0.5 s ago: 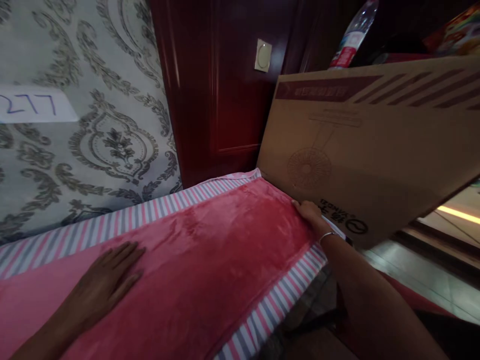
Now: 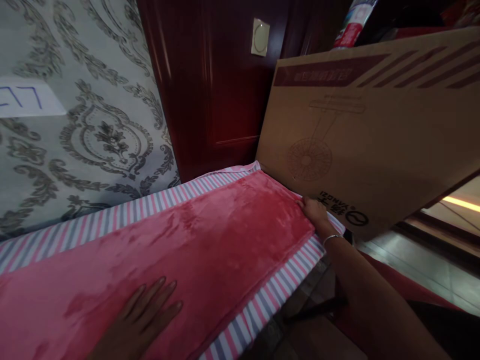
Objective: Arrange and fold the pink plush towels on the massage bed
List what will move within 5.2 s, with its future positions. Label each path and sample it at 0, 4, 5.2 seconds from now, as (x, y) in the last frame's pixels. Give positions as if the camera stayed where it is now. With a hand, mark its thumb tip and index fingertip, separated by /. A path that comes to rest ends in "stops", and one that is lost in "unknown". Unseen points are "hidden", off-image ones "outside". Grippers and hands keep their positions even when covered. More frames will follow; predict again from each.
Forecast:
pink plush towel: (139, 280) (140, 311) (140, 311)
left hand: (158, 357)/(176, 312) (65, 275)/(61, 258) (139, 250)/(139, 234)
right hand: (297, 201)/(302, 204) (183, 233)/(183, 223) unknown

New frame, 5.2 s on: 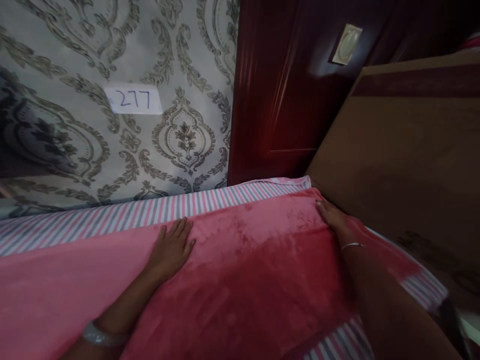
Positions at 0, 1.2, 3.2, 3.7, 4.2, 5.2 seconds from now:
left hand: (191, 239)/(191, 224) (193, 239)/(192, 223) outside (35, 284)/(24, 265) (201, 246)/(197, 227) (200, 240)/(197, 223)

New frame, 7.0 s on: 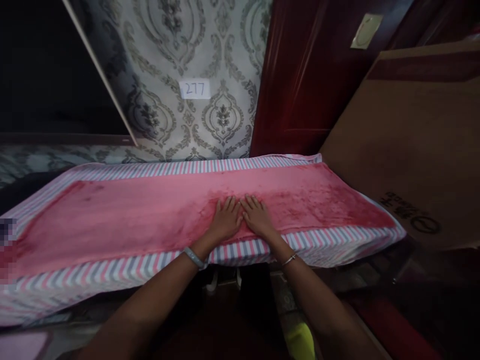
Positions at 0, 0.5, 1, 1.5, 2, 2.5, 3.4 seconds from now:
left hand: (241, 216)/(240, 203) (185, 226)/(180, 212) (119, 244)/(111, 231) (147, 225)/(143, 212) (75, 244)/(62, 237) (151, 219)/(144, 205) (195, 211)/(194, 199)
right hand: (244, 212)/(240, 200) (245, 213)/(241, 202) (247, 215)/(242, 204) (228, 222)/(225, 208) (232, 225)/(226, 210) (228, 218)/(225, 206) (305, 206)/(308, 198)

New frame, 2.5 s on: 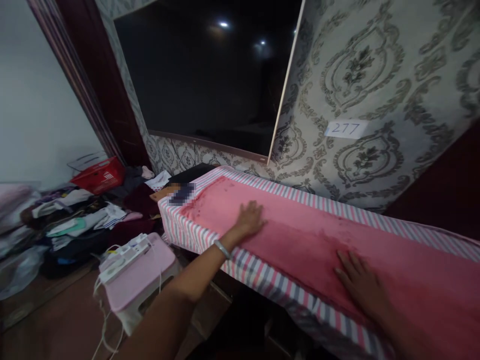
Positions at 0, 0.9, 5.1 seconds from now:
left hand: (266, 221)/(262, 206) (304, 236)/(304, 223) (298, 231)/(301, 219)
right hand: (338, 267)/(335, 250) outside outside

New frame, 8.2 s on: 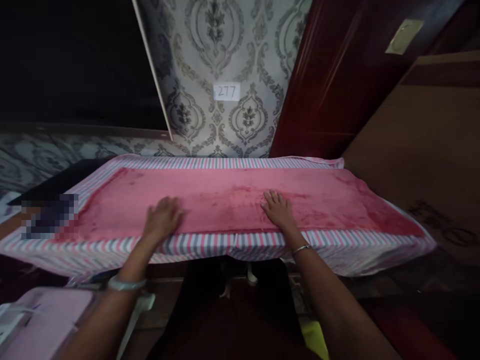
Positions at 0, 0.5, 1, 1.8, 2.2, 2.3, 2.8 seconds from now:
left hand: (180, 210)/(178, 201) (207, 208)/(205, 195) (133, 203)/(128, 194) (233, 201)/(233, 189) (231, 200)/(232, 189) stops
right hand: (262, 204)/(264, 194) (264, 206)/(265, 196) (265, 211)/(263, 200) (262, 204)/(264, 194) (239, 206)/(238, 194) (235, 209)/(234, 197) (293, 201)/(295, 192)

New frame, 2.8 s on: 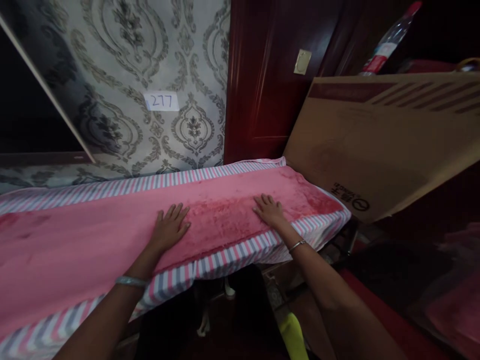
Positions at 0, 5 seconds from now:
right hand: (251, 209)/(252, 199) (296, 185)/(298, 180)

